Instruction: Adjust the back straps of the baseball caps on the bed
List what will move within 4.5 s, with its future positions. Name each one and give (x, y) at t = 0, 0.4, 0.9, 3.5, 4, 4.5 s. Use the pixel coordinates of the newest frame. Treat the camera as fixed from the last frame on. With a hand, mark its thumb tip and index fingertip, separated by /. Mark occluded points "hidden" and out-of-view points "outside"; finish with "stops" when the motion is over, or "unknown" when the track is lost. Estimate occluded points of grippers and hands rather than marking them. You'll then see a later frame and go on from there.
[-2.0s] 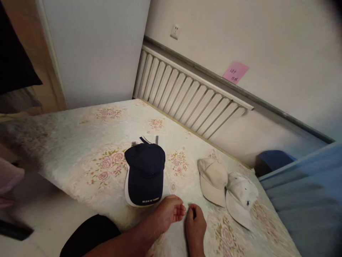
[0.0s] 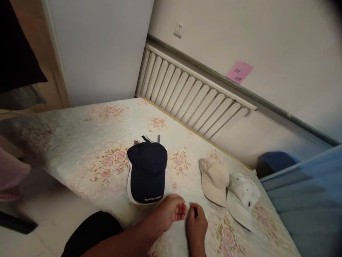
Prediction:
navy baseball cap: (148, 171) (148, 171) (148, 171) (153, 161) (173, 154) (187, 161)
left hand: (186, 203)/(183, 202) (186, 202)/(183, 202) (186, 203)/(183, 202) (177, 187)/(182, 192) (179, 193)/(179, 192) (179, 189)/(178, 190)
right hand: (193, 208)/(191, 205) (192, 208)/(191, 205) (193, 208)/(191, 205) (170, 184)/(168, 175) (184, 179)/(182, 169) (198, 184)/(194, 180)

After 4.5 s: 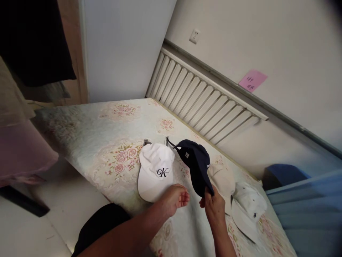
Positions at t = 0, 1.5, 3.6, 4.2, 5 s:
navy baseball cap: (197, 163) (205, 210) (217, 221) (217, 217) (215, 213)
left hand: (187, 191)/(186, 191) (191, 184)/(195, 182) (200, 205)/(198, 200) (199, 202)/(198, 198) (205, 212)/(206, 213)
right hand: (207, 187)/(203, 183) (219, 250)/(222, 232) outside/(240, 252) (218, 230)/(216, 225) (210, 221)/(210, 222)

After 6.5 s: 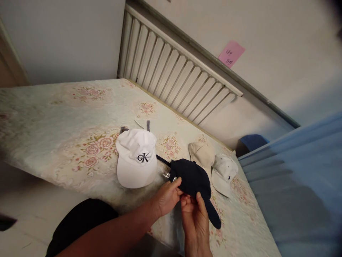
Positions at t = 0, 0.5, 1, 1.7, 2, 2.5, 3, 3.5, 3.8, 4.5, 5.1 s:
navy baseball cap: (194, 183) (197, 183) (199, 183) (200, 184) (208, 185) (211, 186) (211, 187) (212, 187) (210, 186) (205, 187) (202, 186)
left hand: (182, 177)/(188, 180) (181, 177)/(185, 180) (180, 175)/(182, 176) (186, 186)/(185, 186) (186, 187)/(189, 190) (177, 176)/(186, 187) (181, 181)/(183, 189) (179, 182)/(182, 171) (185, 190)/(191, 189) (191, 197)/(189, 199) (190, 196)/(189, 200)
right hand: (196, 192)/(197, 189) (200, 192)/(200, 185) (207, 191)/(207, 184) (203, 190)/(203, 184) (218, 190)/(215, 184) (225, 193)/(223, 186) (222, 194)/(219, 186) (224, 196)/(221, 189) (221, 194)/(220, 186) (217, 193)/(217, 183) (216, 193)/(213, 183)

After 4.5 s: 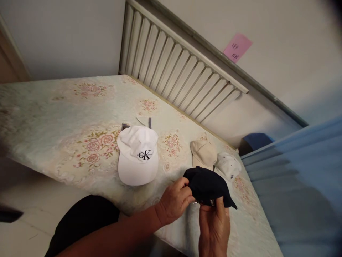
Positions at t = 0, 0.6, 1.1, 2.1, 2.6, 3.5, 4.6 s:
navy baseball cap: (207, 186) (204, 185) (198, 180) (220, 185) (240, 214) (263, 222) (252, 226)
left hand: (193, 196)/(191, 198) (192, 195)/(190, 199) (189, 190)/(188, 195) (198, 194)/(202, 183) (218, 197)/(225, 191) (251, 231)/(259, 215) (226, 223)/(236, 203)
right hand: (220, 193)/(220, 182) (219, 192)/(216, 182) (197, 189)/(196, 187) (245, 196)/(238, 189) (276, 223)/(268, 212) (276, 234)/(251, 218) unknown

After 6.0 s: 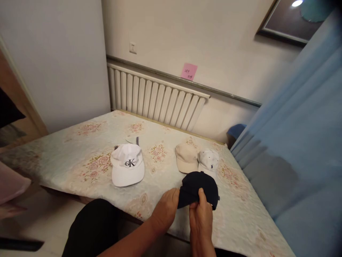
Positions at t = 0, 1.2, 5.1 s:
navy baseball cap: (198, 189) (193, 192) (190, 208)
left hand: (176, 201)/(181, 190) (173, 207)/(182, 192) (167, 201)/(172, 182)
right hand: (193, 193)/(196, 187) (206, 189)/(201, 186) unknown

